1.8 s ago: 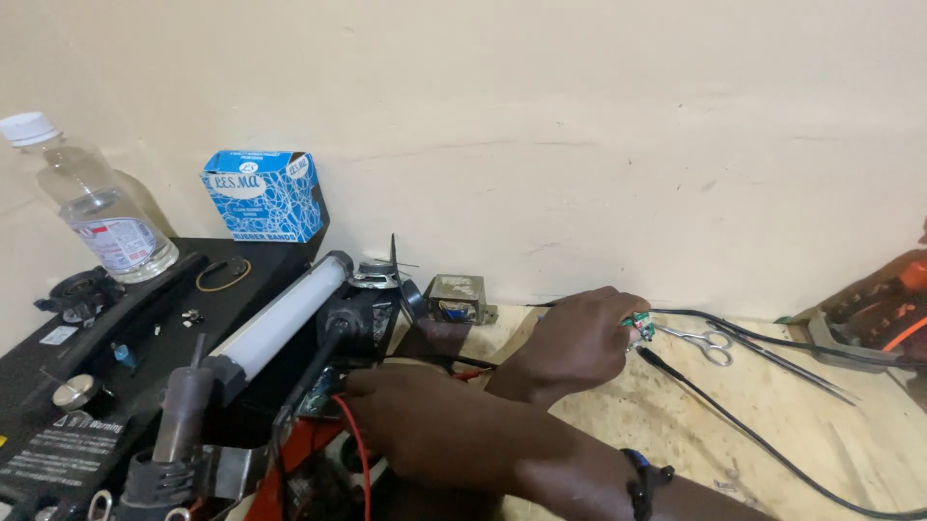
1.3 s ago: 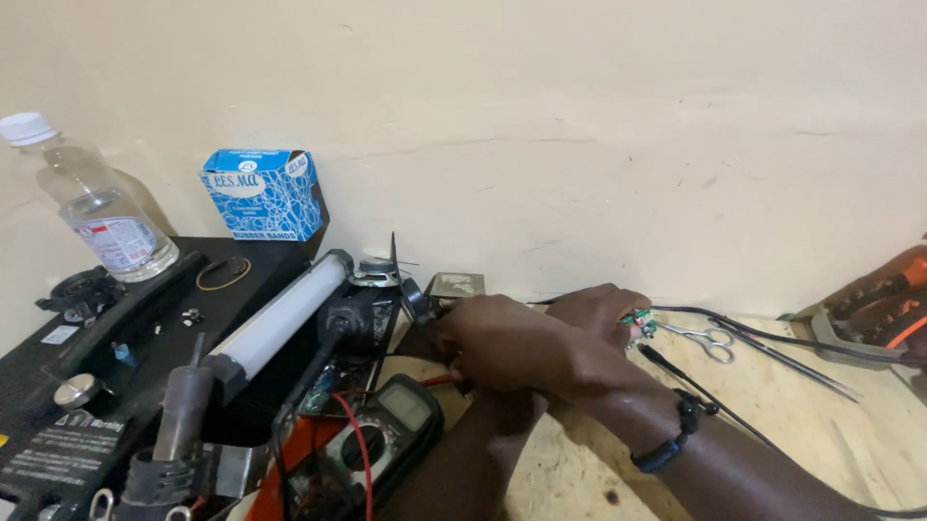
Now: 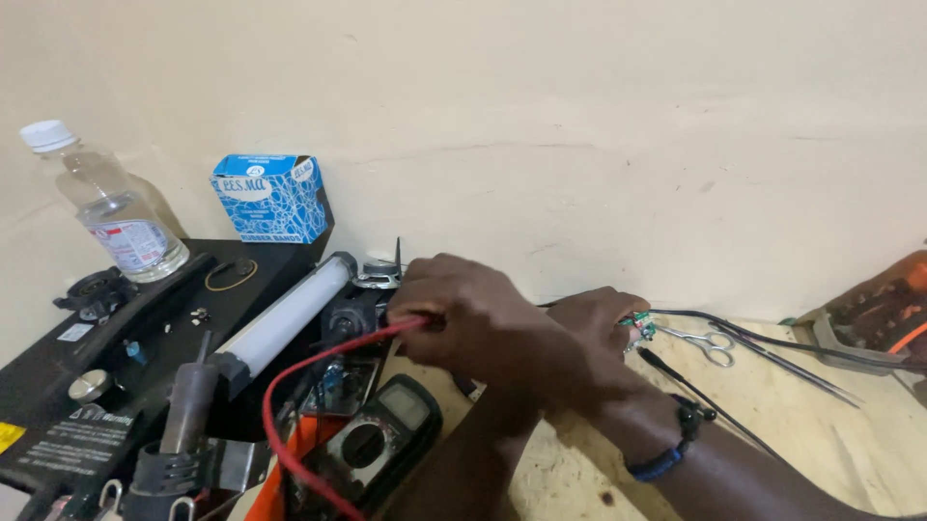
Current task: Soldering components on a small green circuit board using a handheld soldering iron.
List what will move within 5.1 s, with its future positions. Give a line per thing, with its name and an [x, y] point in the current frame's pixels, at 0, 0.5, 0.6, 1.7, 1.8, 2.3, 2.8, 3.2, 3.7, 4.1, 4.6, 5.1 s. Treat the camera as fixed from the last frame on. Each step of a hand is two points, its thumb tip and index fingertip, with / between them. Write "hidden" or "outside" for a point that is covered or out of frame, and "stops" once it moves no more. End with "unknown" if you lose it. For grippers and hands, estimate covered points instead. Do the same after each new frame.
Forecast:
small green circuit board: [639, 326] [635, 330] [635, 329] [619, 308] [621, 309] [613, 319] [606, 328] [606, 305] [581, 286] [599, 291] [652, 332] [644, 327]
black corded soldering iron: [311, 376] [311, 376] [311, 376] [308, 388] [302, 396] [488, 262] [762, 292] [755, 365] [624, 402] [625, 437] stops
red multimeter test lead: [297, 370] [311, 506] [325, 520] hidden hidden hidden hidden hidden hidden hidden hidden hidden
left hand: [632, 328]/[643, 306] [621, 331]/[640, 306] [624, 329]/[638, 305] [607, 313]/[621, 288] [611, 312]/[621, 286] [591, 328]/[614, 303] [595, 325]/[611, 306] [594, 304]/[599, 299] [567, 276]/[571, 280] [585, 283]/[589, 289] [633, 316]/[637, 317] [616, 308]/[624, 312]
right hand: [396, 334]/[394, 335] [332, 497]/[297, 463] [356, 481]/[318, 480] [337, 382]/[325, 354] [328, 405]/[311, 370] [459, 262]/[436, 244] [750, 296]/[740, 298] [705, 353]/[712, 353] [593, 472]/[612, 466] [673, 386]/[640, 391] [669, 329]/[659, 299] [658, 327]/[653, 299]

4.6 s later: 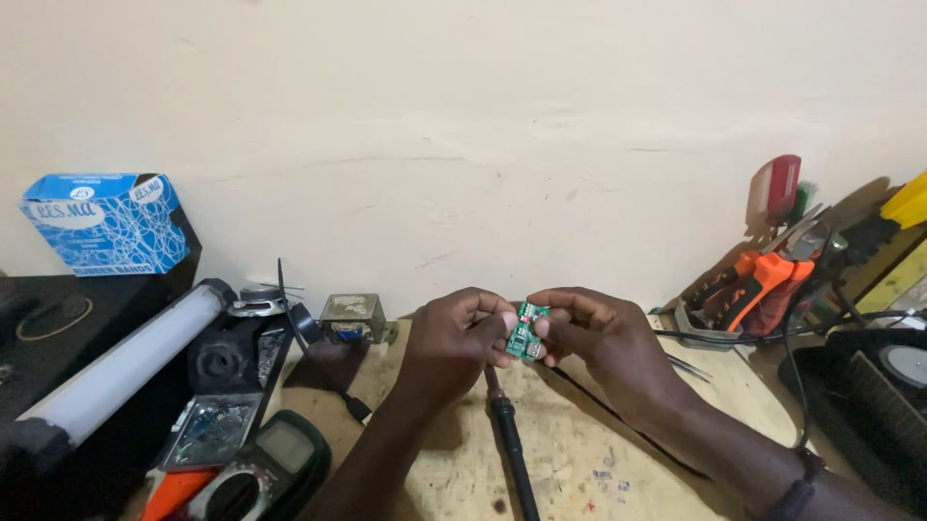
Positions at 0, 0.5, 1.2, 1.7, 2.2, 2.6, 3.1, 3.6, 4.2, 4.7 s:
small green circuit board: [527, 331] [520, 327] [532, 320] [524, 315] [475, 297] [481, 314] [499, 335] [499, 332] stops
black corded soldering iron: [508, 439] [508, 439] [508, 439] [508, 439] [509, 438] [578, 375] [622, 288] [624, 301] [616, 312] [611, 314]
left hand: [507, 317]/[513, 318] [493, 311]/[501, 314] [430, 288]/[462, 288] [484, 294]/[498, 285] [462, 282]/[473, 267] [471, 301]/[490, 283] [480, 342]/[503, 316] [497, 338]/[503, 308] [499, 333]/[501, 309] [506, 334]/[502, 308]
right hand: [540, 327]/[534, 299] [531, 326]/[528, 299] [548, 321]/[541, 290] [541, 318]/[535, 284] [545, 435]/[479, 447] [578, 386]/[560, 356] [589, 286]/[605, 304] [595, 297]/[613, 298] [581, 305]/[591, 345] [583, 317]/[587, 305]

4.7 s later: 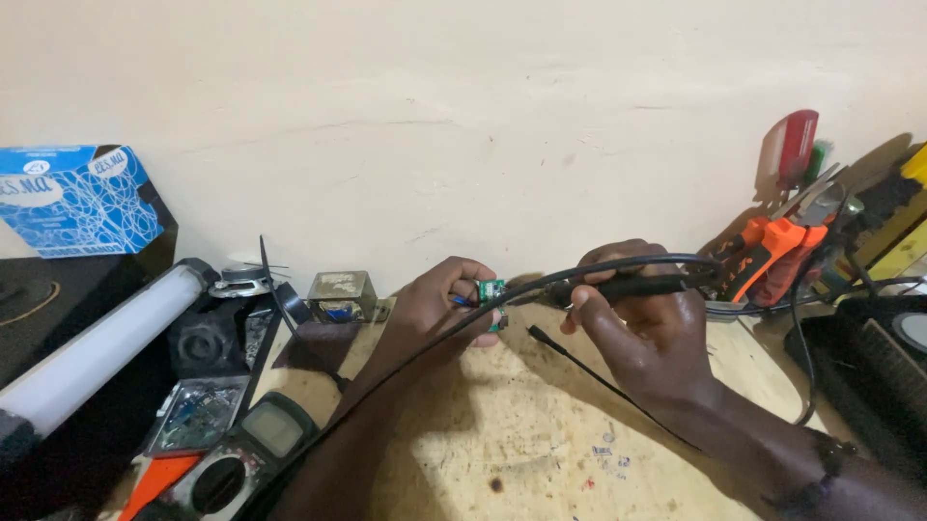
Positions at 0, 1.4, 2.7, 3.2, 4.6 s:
black corded soldering iron: [611, 288] [602, 302] [586, 308] [584, 305] [595, 287]
right hand: [581, 292]/[585, 279] [580, 315]/[573, 308] [566, 322]/[554, 309] [563, 313]/[551, 304] [570, 302]/[573, 290]

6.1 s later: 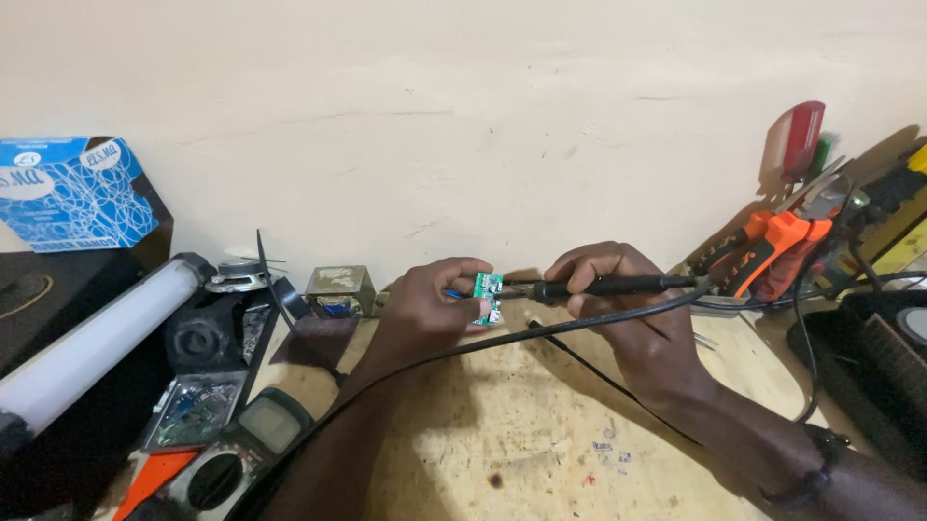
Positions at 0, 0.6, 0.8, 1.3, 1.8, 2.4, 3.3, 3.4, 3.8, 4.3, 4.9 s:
right hand: [572, 300]/[572, 291] [566, 302]/[565, 301] [564, 306]/[562, 305] [576, 304]/[566, 316] [573, 303]/[565, 310] [580, 305]/[570, 312] [592, 303]/[584, 297] [597, 304]/[585, 300] [602, 308]/[593, 313] [600, 306]/[595, 314] [597, 309]/[605, 325]

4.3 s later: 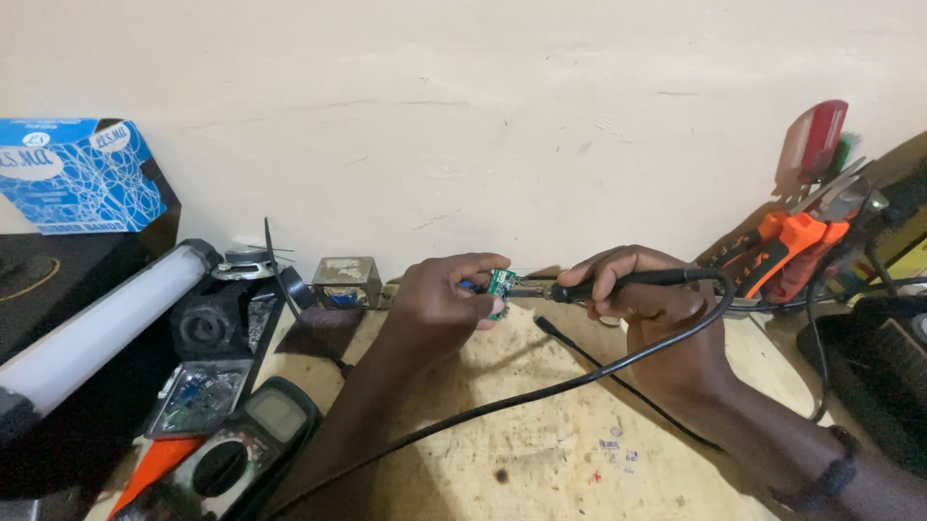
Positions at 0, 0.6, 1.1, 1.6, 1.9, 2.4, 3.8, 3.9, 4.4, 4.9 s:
right hand: [612, 304]/[607, 312] [609, 307]/[617, 324] [595, 300]/[617, 336] [598, 308]/[620, 330] [604, 310]/[610, 318] [616, 306]/[611, 313] [614, 307]/[615, 323] [614, 305]/[611, 313] [612, 299]/[608, 309] [611, 301]/[602, 298]

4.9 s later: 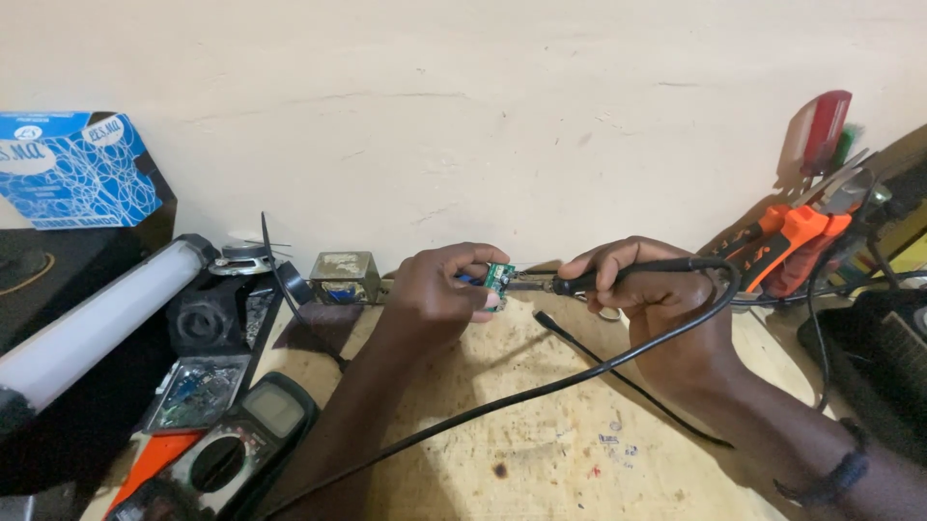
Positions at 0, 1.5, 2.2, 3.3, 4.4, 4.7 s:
right hand: [611, 295]/[603, 292] [612, 300]/[597, 298] [605, 301]/[595, 303] [605, 305]/[598, 306] [607, 301]/[604, 302] [610, 299]/[615, 311]

